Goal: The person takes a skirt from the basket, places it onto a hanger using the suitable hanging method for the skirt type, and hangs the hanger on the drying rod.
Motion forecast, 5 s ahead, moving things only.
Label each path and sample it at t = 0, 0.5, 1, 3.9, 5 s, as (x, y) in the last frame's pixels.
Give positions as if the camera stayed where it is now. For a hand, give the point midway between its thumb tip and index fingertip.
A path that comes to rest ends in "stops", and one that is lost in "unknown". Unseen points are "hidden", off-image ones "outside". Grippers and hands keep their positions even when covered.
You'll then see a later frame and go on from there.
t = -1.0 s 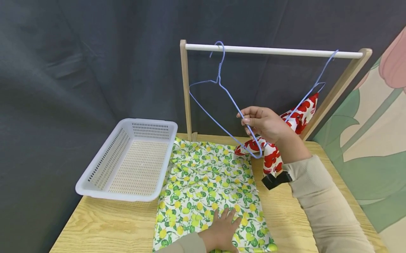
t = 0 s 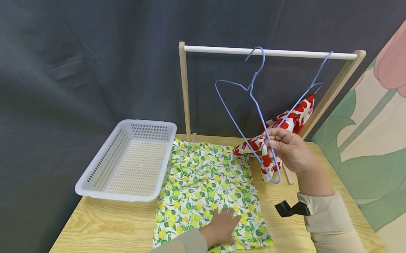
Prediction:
blue wire hanger: (251, 95) (253, 125) (255, 149) (277, 189) (272, 179)
lemon-print skirt: (209, 196) (209, 196) (209, 196) (208, 187) (207, 182)
left hand: (243, 232) (242, 228) (241, 226) (235, 212) (233, 201)
right hand: (271, 140) (274, 171) (277, 196) (293, 239) (281, 219)

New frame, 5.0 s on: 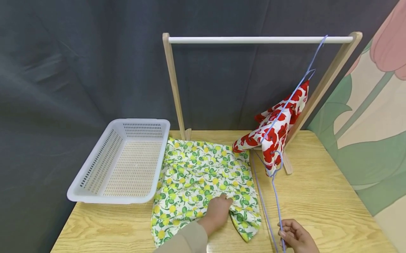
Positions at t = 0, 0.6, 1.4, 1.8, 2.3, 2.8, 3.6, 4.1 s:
blue wire hanger: (273, 184) (271, 182) (270, 182) (268, 181) (261, 180) (257, 178) stops
lemon-print skirt: (203, 186) (200, 182) (194, 179) (194, 178) (195, 179) (195, 178) (200, 180) (203, 182)
left hand: (232, 205) (224, 195) (215, 184) (214, 183) (216, 186) (216, 185) (223, 192) (228, 197)
right hand: (282, 228) (279, 226) (278, 226) (278, 225) (272, 224) (265, 224) (261, 220) (259, 221)

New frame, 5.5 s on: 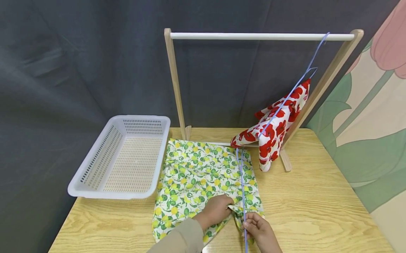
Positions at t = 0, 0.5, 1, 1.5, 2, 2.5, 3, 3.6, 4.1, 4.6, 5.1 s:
blue wire hanger: (242, 177) (233, 180) (229, 183) (227, 184) (226, 185) (225, 185) (225, 185) (220, 183) (217, 182) (212, 180) (208, 179)
lemon-print skirt: (206, 186) (206, 187) (206, 188) (206, 188) (206, 188) (206, 188) (206, 189) (206, 189) (206, 190) (208, 192) (215, 196)
left hand: (237, 208) (236, 211) (235, 201) (231, 183) (230, 182) (230, 182) (229, 182) (226, 180) (223, 178) (218, 178) (213, 176)
right hand: (247, 222) (242, 223) (240, 225) (237, 227) (241, 223) (264, 200) (264, 200) (263, 196) (263, 196) (263, 192) (269, 195)

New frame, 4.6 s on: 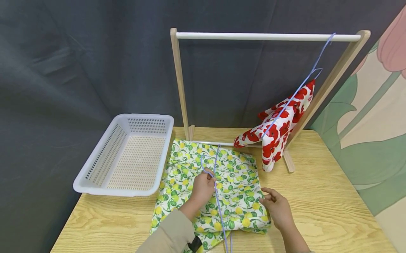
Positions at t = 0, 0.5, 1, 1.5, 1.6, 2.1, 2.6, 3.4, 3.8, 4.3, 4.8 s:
blue wire hanger: (214, 180) (210, 179) (210, 175) (211, 169) (212, 169) (214, 165) (216, 160) (218, 152) (217, 150) (217, 146) (220, 138)
lemon-print skirt: (210, 191) (217, 195) (218, 198) (217, 198) (217, 198) (215, 198) (214, 197) (213, 192) (212, 192) stops
left hand: (220, 178) (216, 176) (215, 172) (218, 166) (218, 165) (221, 162) (223, 157) (224, 150) (224, 146) (222, 144) (207, 129)
right hand: (266, 194) (272, 197) (271, 203) (269, 206) (269, 206) (262, 205) (239, 209) (225, 214) (223, 211) (227, 207) (236, 198)

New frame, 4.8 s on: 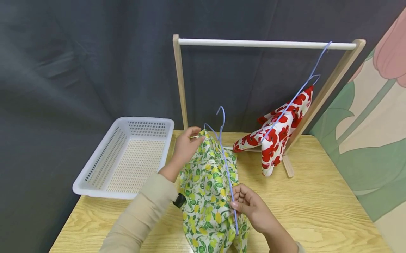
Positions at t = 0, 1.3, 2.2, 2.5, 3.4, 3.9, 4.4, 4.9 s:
blue wire hanger: (220, 142) (231, 117) (227, 95) (227, 89) (223, 76) (224, 71) (223, 75) (217, 81)
lemon-print skirt: (210, 193) (222, 184) (219, 162) (221, 157) (218, 148) (218, 146) (219, 148) (217, 152)
left hand: (207, 133) (188, 103) (188, 97) stops
right hand: (235, 201) (246, 172) (244, 150) (245, 141) (244, 128) (245, 121) (244, 122) (239, 125)

